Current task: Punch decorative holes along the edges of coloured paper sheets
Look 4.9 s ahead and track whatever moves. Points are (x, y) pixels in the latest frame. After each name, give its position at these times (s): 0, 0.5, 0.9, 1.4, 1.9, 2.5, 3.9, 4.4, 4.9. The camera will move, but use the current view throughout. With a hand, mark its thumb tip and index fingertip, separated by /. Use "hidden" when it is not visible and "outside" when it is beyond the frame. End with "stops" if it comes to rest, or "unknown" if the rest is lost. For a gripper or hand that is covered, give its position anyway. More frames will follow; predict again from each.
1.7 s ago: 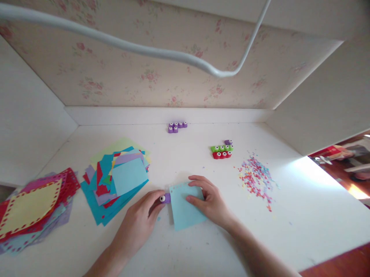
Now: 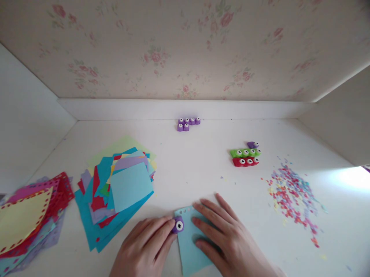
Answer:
purple craft punch: (177, 225) (177, 225) (178, 224) (178, 227) (161, 235) (212, 201) (246, 145) stops
purple craft punch: (186, 128) (186, 128) (186, 128) (186, 128) (186, 128) (186, 128) (186, 128) (179, 192) (172, 244)
left hand: (170, 235)/(180, 226) (174, 236)/(175, 218) (179, 223)/(179, 225) (178, 225)/(177, 236) (160, 250)/(162, 229) (172, 255)/(170, 225) (171, 270)/(184, 265) outside/(190, 272) (175, 252)/(176, 226)
right hand: (202, 242)/(191, 223) (202, 244)/(190, 223) (203, 244)/(191, 223) (201, 249)/(191, 226) (199, 255)/(188, 231) (223, 207)/(216, 202) (184, 130)/(182, 127) (180, 197)/(181, 177) (194, 247)/(191, 207)

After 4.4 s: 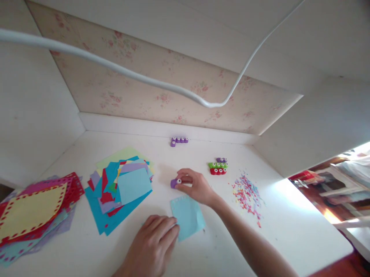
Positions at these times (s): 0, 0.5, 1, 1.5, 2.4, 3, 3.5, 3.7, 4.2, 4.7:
light blue paper sheet: (187, 215) (187, 215) (191, 212) (190, 212) (189, 217) (185, 224) stops
purple craft punch: (176, 183) (170, 221) (172, 214) (170, 212) (171, 212) (172, 214) stops
left hand: (174, 233)/(182, 231) (170, 228)/(172, 208) (170, 220)/(171, 210) (167, 218)/(167, 207) (169, 219)/(171, 208) (170, 221)/(170, 209) (169, 220)/(171, 211) stops
right hand: (176, 186)/(177, 174) (184, 220)/(182, 195) (193, 207)/(190, 198) (192, 207)/(192, 192) (190, 211)/(191, 195) (189, 224)/(184, 205) (189, 224)/(182, 208) stops

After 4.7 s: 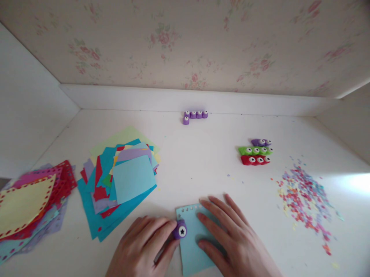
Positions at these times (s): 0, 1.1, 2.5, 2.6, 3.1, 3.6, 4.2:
purple craft punch: (180, 230) (181, 225) (262, 140) (260, 138) (251, 143) stops
purple craft punch: (186, 121) (186, 121) (186, 121) (186, 121) (186, 121) (183, 121) (167, 223)
left hand: (174, 237)/(180, 226) (183, 224)/(178, 236) (163, 245)/(167, 226) (166, 243)/(170, 227) (164, 238)/(171, 226) (160, 242)/(170, 234) (166, 240)/(161, 212)
right hand: (205, 242)/(196, 218) (205, 247)/(197, 222) (269, 141)/(262, 139) (267, 136)/(262, 134) (255, 130)/(253, 130) (179, 123)/(181, 118) (168, 236)/(157, 222)

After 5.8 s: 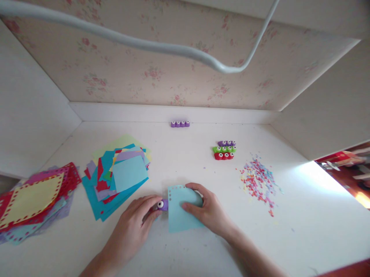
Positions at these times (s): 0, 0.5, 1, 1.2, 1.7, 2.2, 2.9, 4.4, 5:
purple craft punch: (162, 205) (166, 209) (167, 210) (167, 209) (167, 208) (169, 209) (158, 214) (216, 144) (216, 144)
left hand: (159, 211)/(161, 199) (164, 216)/(167, 203) (162, 215)/(167, 205) (161, 214)/(167, 205) (164, 216)/(166, 201) (168, 207)/(168, 208) (158, 209)/(157, 215) (156, 210)/(160, 202) (166, 233)/(168, 238)
right hand: (184, 204)/(186, 187) (186, 211)/(182, 192) (184, 212)/(177, 199) (185, 213)/(176, 199) (184, 213)/(176, 199) (184, 213)/(177, 200) (183, 220)/(178, 206) (216, 142)/(217, 141) (180, 127)/(182, 122)

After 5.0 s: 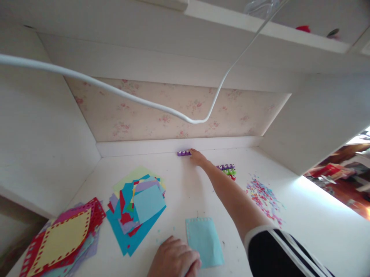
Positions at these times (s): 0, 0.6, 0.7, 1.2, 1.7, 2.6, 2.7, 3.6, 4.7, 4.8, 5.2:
light blue paper sheet: (204, 241) (204, 241) (204, 241) (203, 224) (205, 212) (201, 222) (201, 223) (198, 228) stops
purple craft punch: (191, 152) (187, 192) (184, 222) (184, 234) (185, 229) (184, 227) (185, 228) (188, 229) (188, 225) stops
left hand: (194, 258)/(196, 264) (184, 236)/(186, 226) (183, 236)/(181, 218) (184, 240)/(189, 228) (183, 235)/(187, 226) (184, 233)/(185, 223) (184, 234)/(186, 224) (185, 236)/(186, 225) (189, 231)/(187, 220) (189, 228)/(189, 221) (189, 220)/(189, 229)
right hand: (187, 156)/(188, 151) (189, 194)/(184, 181) (188, 227)/(178, 209) (205, 224)/(200, 202) (207, 211)/(208, 191) (203, 219)/(203, 200) unknown

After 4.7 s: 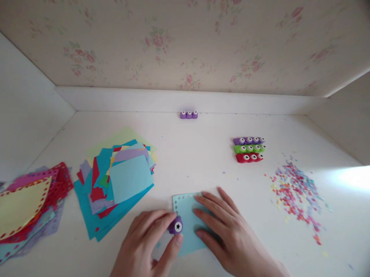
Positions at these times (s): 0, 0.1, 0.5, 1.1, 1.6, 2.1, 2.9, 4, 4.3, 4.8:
light blue paper sheet: (191, 222) (191, 222) (191, 222) (191, 222) (191, 222) (191, 222) (191, 222) (191, 222) (200, 224) (203, 219)
purple craft punch: (176, 225) (177, 224) (178, 227) (159, 238) (182, 257) (271, 130) (262, 137) stops
purple craft punch: (195, 115) (195, 115) (195, 115) (195, 115) (195, 115) (195, 115) (195, 115) (170, 204) (168, 205) (171, 210)
left hand: (177, 235)/(177, 217) (177, 230)/(179, 217) (179, 218)/(178, 228) (159, 253)/(160, 228) (172, 258)/(172, 224) (166, 242)/(167, 220) (166, 242)/(172, 230) (167, 234)/(165, 209) (168, 234)/(172, 218) (171, 237)/(174, 221)
right hand: (204, 231)/(193, 214) (204, 231)/(193, 214) (203, 232)/(193, 214) (203, 238)/(194, 218) (192, 270)/(179, 258) (269, 130)/(264, 128) (211, 118)/(210, 112) (186, 239)/(182, 202) (207, 226)/(203, 204) (209, 220)/(210, 192)

